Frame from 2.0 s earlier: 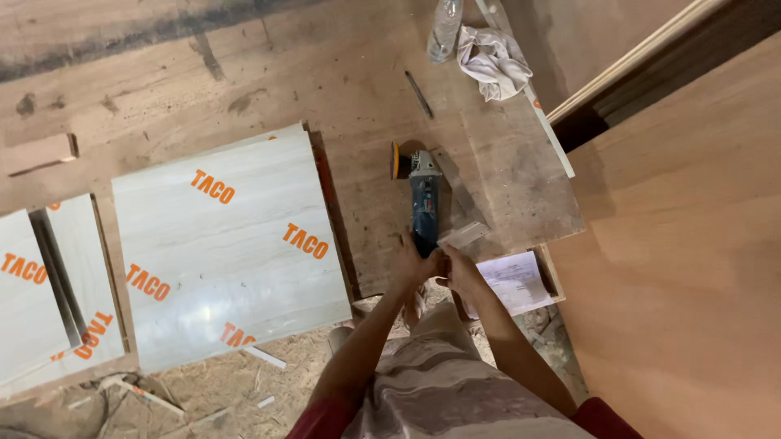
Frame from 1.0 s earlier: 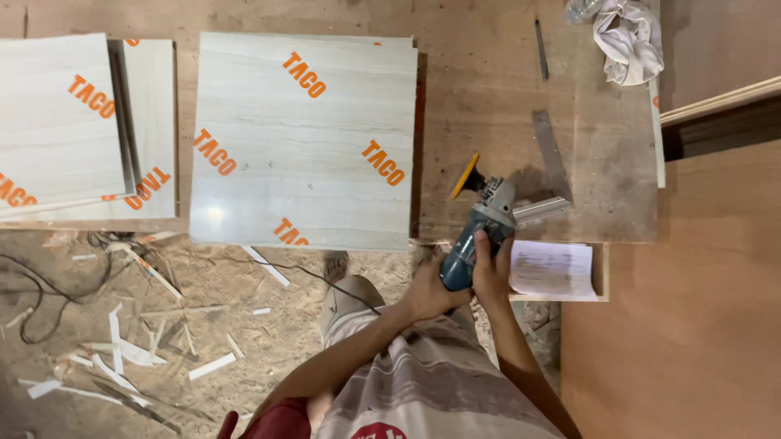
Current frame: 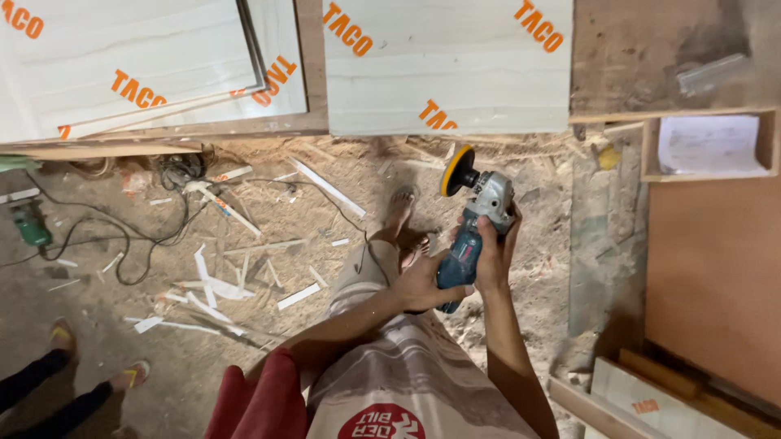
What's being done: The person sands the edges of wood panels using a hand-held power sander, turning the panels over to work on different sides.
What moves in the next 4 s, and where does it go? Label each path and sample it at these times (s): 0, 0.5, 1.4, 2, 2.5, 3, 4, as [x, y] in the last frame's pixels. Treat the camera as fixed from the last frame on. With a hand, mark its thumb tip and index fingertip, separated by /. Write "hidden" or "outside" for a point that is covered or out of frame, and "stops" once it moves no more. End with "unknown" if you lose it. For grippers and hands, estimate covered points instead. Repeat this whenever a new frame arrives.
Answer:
blue power sander with yellow disc: [473, 234] [411, 272] [340, 188] [335, 179] [327, 176] [397, 167] [573, 170]
square white TACO laminated panel: [448, 30] [442, 54] hidden hidden [403, 100] [399, 83] [457, 29]
left hand: [469, 289]/[459, 271] [340, 124]/[332, 138] unknown
right hand: [469, 212]/[495, 195] [401, 246]/[445, 244] [320, 198]/[360, 183] [317, 188]/[351, 174] [309, 184]/[342, 171] [378, 170]/[423, 158] [562, 166]/[606, 164]

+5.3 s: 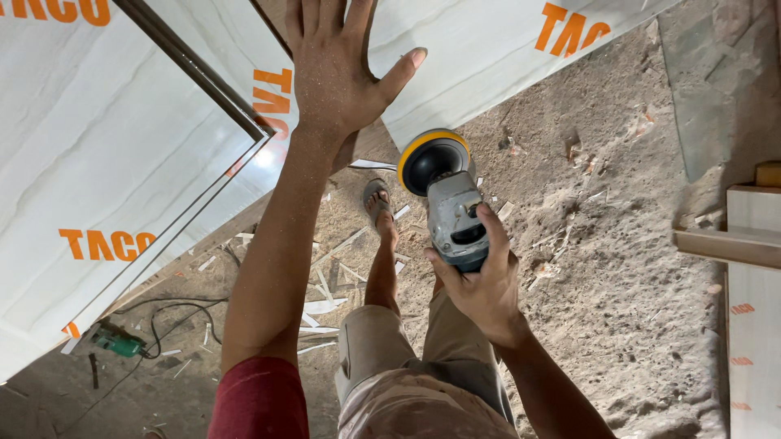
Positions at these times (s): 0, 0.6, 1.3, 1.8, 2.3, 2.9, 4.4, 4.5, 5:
blue power sander with yellow disc: [456, 227] [477, 222] [518, 187] [730, 95] [575, 160] outside [762, 244] [775, 252] outside
square white TACO laminated panel: [476, 30] [462, 30] [453, 2] outside outside outside outside outside outside
left hand: [423, 47]/outside [421, 46]/outside [416, 51]/outside [421, 51]/outside [424, 51]/outside [421, 59]/outside [424, 157]/[435, 180] [501, 180]/[490, 189] [525, 46]/outside
right hand: [429, 256]/[485, 211] [446, 248]/[508, 205] [484, 213]/[550, 168] [705, 100]/outside [546, 192]/[614, 138] outside [765, 227]/outside outside outside

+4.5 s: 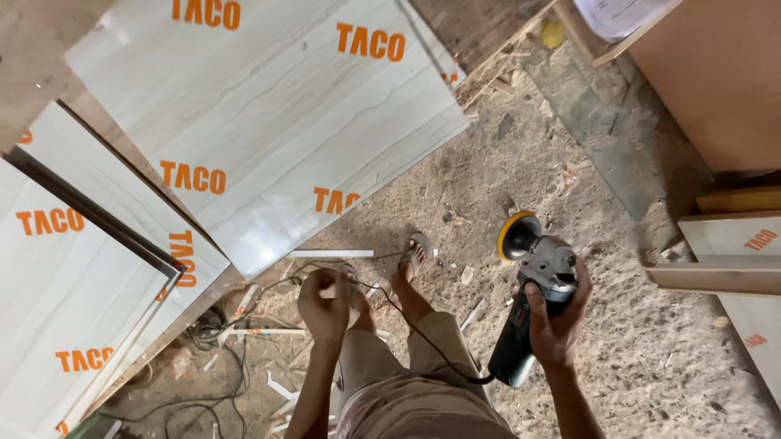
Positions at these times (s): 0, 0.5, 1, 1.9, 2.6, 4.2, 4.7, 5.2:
blue power sander with yellow disc: [537, 296] [578, 304] [629, 231] [662, 79] [705, 137] [326, 329] [326, 327] [321, 330]
square white TACO laminated panel: [271, 110] [270, 89] outside [226, 173] [314, 130] [307, 206] hidden hidden
left hand: [341, 271]/[339, 278] [356, 177]/[382, 138] outside [158, 270]/[172, 286] [388, 228]/[405, 215] [265, 225]/[228, 190] unknown
right hand: [533, 289]/[575, 260] [577, 297]/[630, 266] [644, 209]/[719, 189] [674, 41]/outside [712, 104]/[774, 63] [320, 349]/[334, 321] [316, 345]/[336, 314] [312, 346]/[332, 317]

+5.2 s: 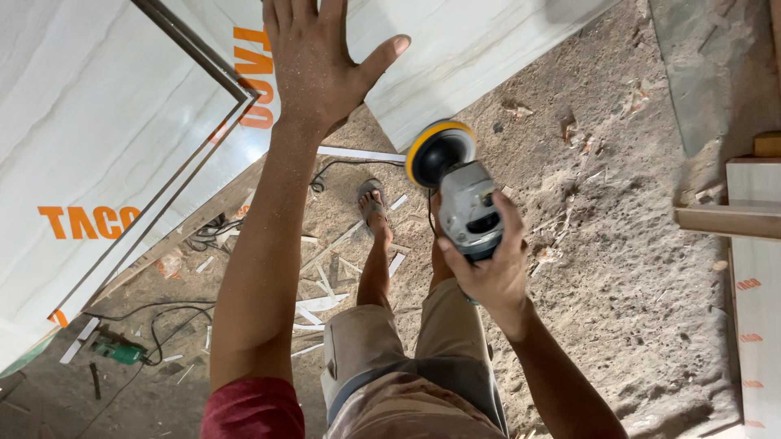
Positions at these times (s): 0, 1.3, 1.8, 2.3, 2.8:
blue power sander with yellow disc: [470, 217] [493, 198] [453, 199] [627, 98] outside
right hand: [448, 238]/[497, 198] [466, 223]/[516, 181] [435, 225]/[470, 185] [587, 129]/[672, 72] [750, 41]/outside

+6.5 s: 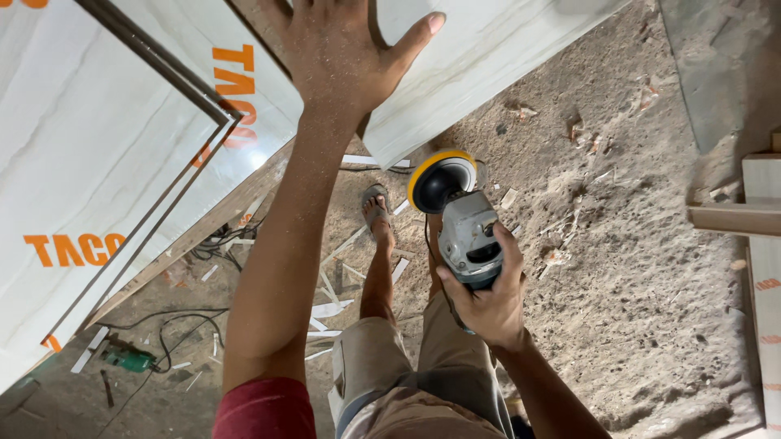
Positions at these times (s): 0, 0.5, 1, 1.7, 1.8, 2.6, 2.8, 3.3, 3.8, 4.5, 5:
blue power sander with yellow disc: [470, 244] [485, 204] [649, 107] [510, 188] [536, 171] [502, 220] [476, 230] [430, 231] [642, 105] [724, 98] [687, 75]
square white TACO laminated panel: [451, 30] outside outside outside outside outside outside outside outside outside outside
left hand: [437, 15]/outside [450, 8]/outside [436, 20]/outside [433, 19]/outside [434, 19]/outside [443, 11]/outside [452, 9]/outside [444, 18]/outside [437, 31]/outside stops
right hand: [444, 271]/[501, 231] [456, 241]/[516, 192] [611, 137]/[700, 77] [489, 228]/[527, 183] [508, 205]/[569, 161] [478, 256]/[530, 210] [450, 264]/[502, 221] [409, 268]/[447, 227] [601, 137]/[690, 81] [684, 130]/[775, 86] [645, 118]/[731, 52]

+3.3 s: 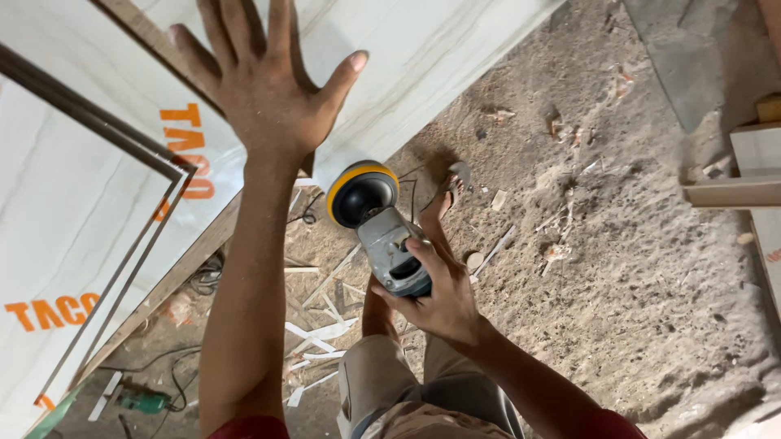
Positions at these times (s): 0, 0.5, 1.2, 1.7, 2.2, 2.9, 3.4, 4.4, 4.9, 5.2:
blue power sander with yellow disc: [394, 251] [572, 111] [656, 93] [614, 76] outside outside [647, 319] [651, 67] [657, 58] [613, 117]
square white TACO laminated panel: [360, 30] outside outside outside outside [490, 18] outside outside outside outside
left hand: [368, 54]/outside [365, 65]/outside [367, 64]/outside [367, 66]/outside [517, 63]/outside [515, 247]/[560, 239] [370, 193]/[419, 117] outside outside outside
right hand: [378, 290]/[409, 246] [538, 146]/[613, 83] [624, 128]/[701, 77] [581, 122]/[652, 51] outside outside [749, 299]/[683, 276] outside/[691, 10] outside/[695, 1] [692, 37]/[650, 51]

